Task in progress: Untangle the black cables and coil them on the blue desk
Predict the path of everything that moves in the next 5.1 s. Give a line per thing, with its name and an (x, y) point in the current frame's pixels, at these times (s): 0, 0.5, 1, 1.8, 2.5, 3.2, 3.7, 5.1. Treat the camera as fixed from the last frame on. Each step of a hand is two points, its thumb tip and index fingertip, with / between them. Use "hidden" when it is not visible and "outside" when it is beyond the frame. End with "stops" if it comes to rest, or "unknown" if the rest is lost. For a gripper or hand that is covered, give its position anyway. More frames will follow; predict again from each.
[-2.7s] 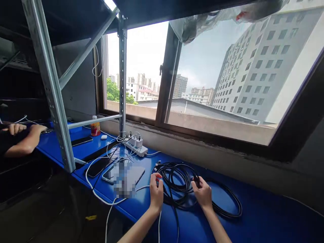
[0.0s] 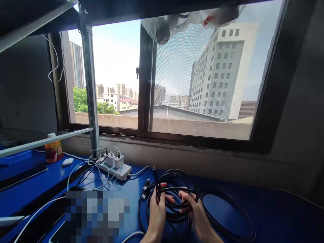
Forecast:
black coiled cable: (175, 197) (174, 196) (177, 197) (176, 200) (176, 200) (176, 199) (176, 198) (194, 198)
left hand: (165, 185)/(166, 183) (166, 184)/(166, 183) (164, 192)/(169, 189) (163, 192)/(167, 192) (163, 192)/(167, 193) (165, 191)/(167, 192) (168, 180)/(170, 181) (182, 203)/(179, 189)
right hand: (181, 191)/(179, 192) (180, 190)/(185, 176) (183, 187)/(183, 179) (184, 193)/(182, 182) (184, 195)/(182, 183) (184, 194)/(182, 183) (183, 192)/(182, 187) (208, 184)/(202, 198)

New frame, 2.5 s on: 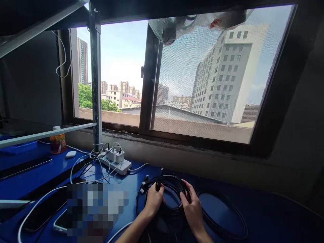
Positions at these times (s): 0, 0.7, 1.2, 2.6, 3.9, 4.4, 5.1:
black coiled cable: (172, 196) (172, 194) (173, 194) (190, 194) (176, 193) stops
left hand: (161, 187)/(164, 189) (162, 187)/(165, 188) (166, 176)/(168, 178) (178, 198)/(176, 185) (174, 183)/(167, 185) (170, 188)/(168, 188) (166, 191)/(168, 189)
right hand: (181, 191)/(179, 181) (180, 190)/(179, 180) (180, 188)/(179, 184) (204, 181)/(197, 195) (184, 182)/(184, 181) (182, 187)/(180, 185) (180, 190)/(179, 187)

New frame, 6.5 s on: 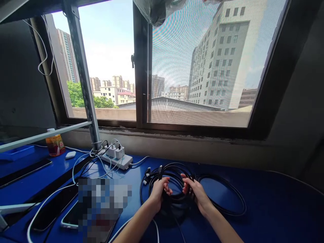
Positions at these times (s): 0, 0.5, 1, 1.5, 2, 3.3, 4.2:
black coiled cable: (176, 183) (176, 183) (176, 182) (178, 188) (180, 199) (181, 199) (188, 185)
left hand: (168, 180)/(169, 178) (167, 180)/(169, 180) (167, 177)/(169, 178) (168, 177)/(171, 177) (174, 191)/(179, 192) (172, 194)/(177, 197) (176, 179)/(172, 165)
right hand: (181, 178)/(180, 175) (180, 178)/(179, 176) (181, 177)/(181, 175) (187, 173)/(177, 170) (179, 186)/(177, 169) (179, 190)/(175, 188) (195, 171)/(196, 169)

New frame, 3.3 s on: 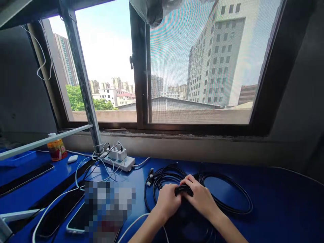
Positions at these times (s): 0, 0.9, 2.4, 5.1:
black coiled cable: (187, 199) (193, 185) (212, 172) (227, 144)
white charging cable: (144, 215) (144, 215) (174, 180) (165, 174)
left hand: (178, 194)/(183, 197) (181, 179)/(176, 166) (183, 177)/(183, 198) (163, 173)/(157, 192)
right hand: (184, 190)/(180, 188) (200, 171)/(201, 168) (219, 171)/(231, 177) (232, 136)/(237, 134)

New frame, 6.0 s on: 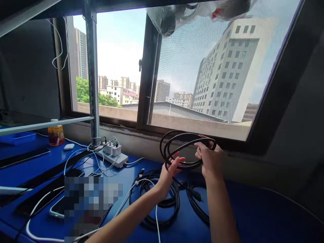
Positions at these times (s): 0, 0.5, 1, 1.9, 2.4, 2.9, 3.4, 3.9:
black coiled cable: (187, 149) (186, 139) (178, 143) (193, 147) (213, 152) (166, 187) (160, 194) (159, 196)
white charging cable: (152, 182) (152, 182) (152, 182) (152, 182) (149, 186) (125, 200) (143, 193) (143, 193)
left hand: (180, 156)/(179, 153) (168, 130)/(165, 139) (175, 137)/(166, 145) (184, 134)/(176, 145) (153, 202)/(155, 193) (126, 191)/(130, 191) (142, 164)/(144, 165) (149, 180)/(148, 180)
right hand: (198, 141)/(196, 138) (186, 141)/(193, 125) (179, 138)/(183, 140) (201, 130)/(196, 122) (215, 131)/(211, 130) (163, 158)/(159, 165) (163, 176)/(159, 172) (166, 183)/(167, 175)

